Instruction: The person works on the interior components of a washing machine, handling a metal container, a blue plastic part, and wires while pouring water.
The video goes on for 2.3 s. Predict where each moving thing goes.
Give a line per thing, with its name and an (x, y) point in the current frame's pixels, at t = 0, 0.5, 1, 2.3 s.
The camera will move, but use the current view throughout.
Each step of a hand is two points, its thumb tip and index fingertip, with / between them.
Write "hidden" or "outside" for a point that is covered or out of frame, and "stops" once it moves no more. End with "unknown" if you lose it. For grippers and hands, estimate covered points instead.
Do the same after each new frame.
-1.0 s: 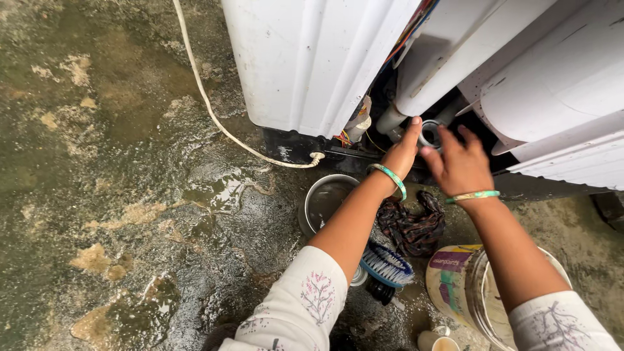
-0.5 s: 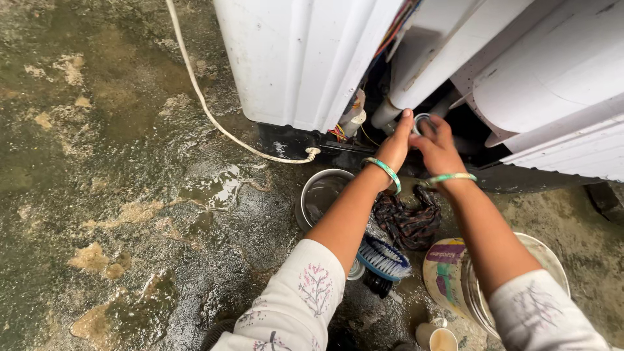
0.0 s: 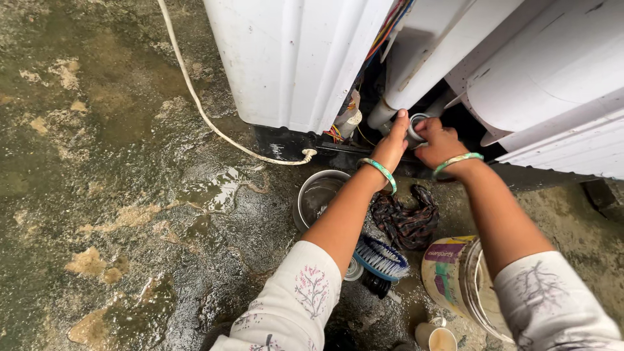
left hand: (399, 113)/(408, 117) (403, 116)/(409, 125) (401, 115)/(407, 123) (439, 124)/(412, 117)

